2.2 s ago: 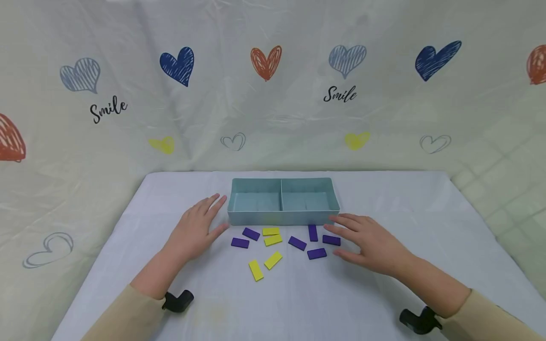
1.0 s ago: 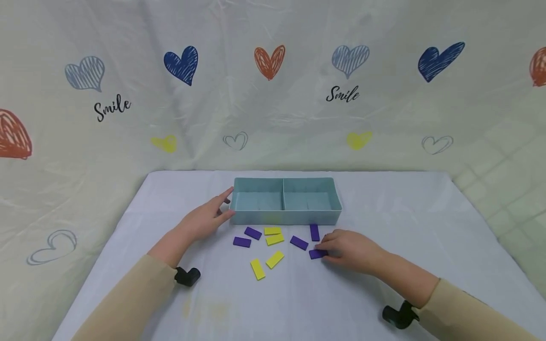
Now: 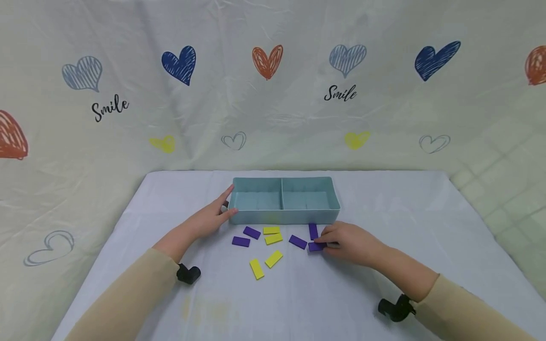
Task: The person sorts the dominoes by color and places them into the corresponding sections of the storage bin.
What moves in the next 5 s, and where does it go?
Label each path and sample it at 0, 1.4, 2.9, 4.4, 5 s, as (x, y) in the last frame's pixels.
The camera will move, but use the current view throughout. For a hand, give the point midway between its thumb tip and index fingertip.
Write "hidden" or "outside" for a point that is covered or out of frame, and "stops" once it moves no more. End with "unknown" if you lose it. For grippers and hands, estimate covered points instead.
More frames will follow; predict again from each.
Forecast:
purple domino: (317, 246) (304, 203) (252, 196) (238, 199) (239, 198)
right hand: (327, 250) (314, 206) (260, 197) (248, 200) (248, 198)

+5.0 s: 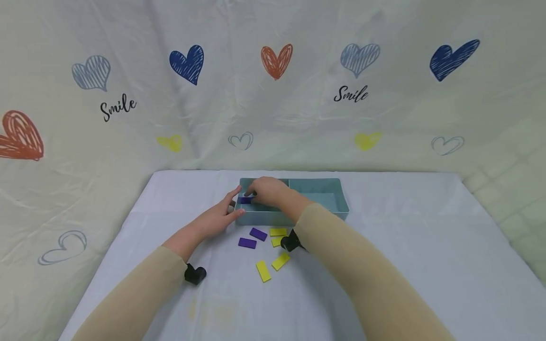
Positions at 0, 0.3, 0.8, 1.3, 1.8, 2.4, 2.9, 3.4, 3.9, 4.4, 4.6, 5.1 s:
purple domino: (342, 243) (342, 243) (342, 243) (342, 243) (342, 243) (342, 243) (341, 243) (340, 242) (342, 241) (342, 233) (341, 226) (330, 213)
right hand: (255, 200) (259, 201) (275, 202) (304, 211) (340, 228) (352, 243) (351, 246) (350, 247) (351, 243) (352, 237) (350, 231) (339, 217)

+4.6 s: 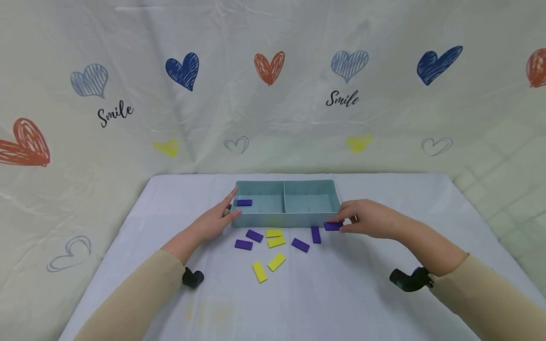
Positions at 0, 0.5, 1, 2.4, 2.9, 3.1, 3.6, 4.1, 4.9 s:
purple domino: (333, 225) (323, 213) (302, 201) (258, 195) (256, 202) stops
right hand: (342, 231) (332, 217) (309, 205) (265, 197) (264, 203) stops

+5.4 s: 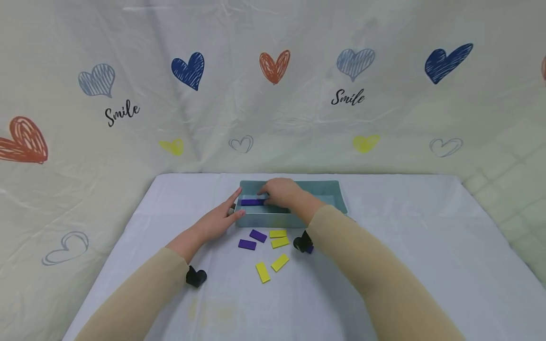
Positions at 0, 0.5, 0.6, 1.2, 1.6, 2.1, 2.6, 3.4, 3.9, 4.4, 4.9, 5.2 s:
purple domino: hidden (320, 236) (320, 236) (320, 236) (320, 236) (320, 236) (321, 238) (324, 247) (325, 246) (325, 248) (328, 247) (328, 239)
right hand: (268, 201) (271, 201) (272, 201) (300, 211) (323, 231) (332, 243) (331, 243) (332, 251) (334, 249) (335, 250) (339, 249) (339, 242)

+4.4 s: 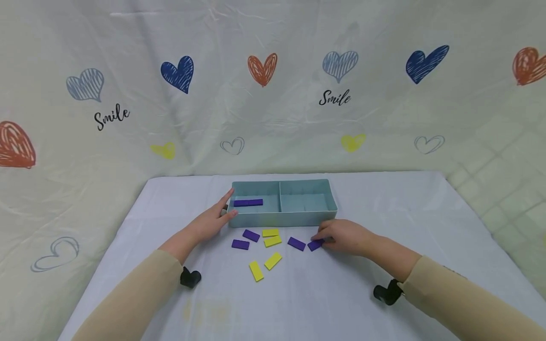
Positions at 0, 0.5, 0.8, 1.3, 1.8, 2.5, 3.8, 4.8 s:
purple domino: (316, 244) (318, 243) (318, 235) (312, 216) (296, 205) (266, 192) (243, 198) (240, 201)
right hand: (326, 247) (329, 245) (329, 238) (324, 219) (306, 207) (275, 195) (252, 198) (248, 202)

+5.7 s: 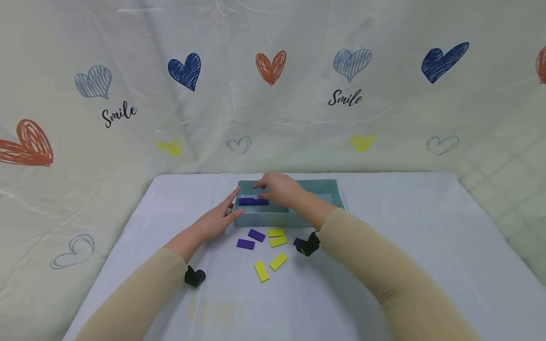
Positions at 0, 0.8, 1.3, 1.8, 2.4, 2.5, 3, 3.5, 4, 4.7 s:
purple domino: (298, 242) (298, 242) (298, 242) (298, 242) (303, 245) (303, 245) (304, 243) (305, 232) (300, 216) (278, 198)
right hand: (263, 194) (298, 218) (317, 239) (313, 246) (310, 251) (311, 251) (313, 247) (315, 236) (309, 220) (286, 201)

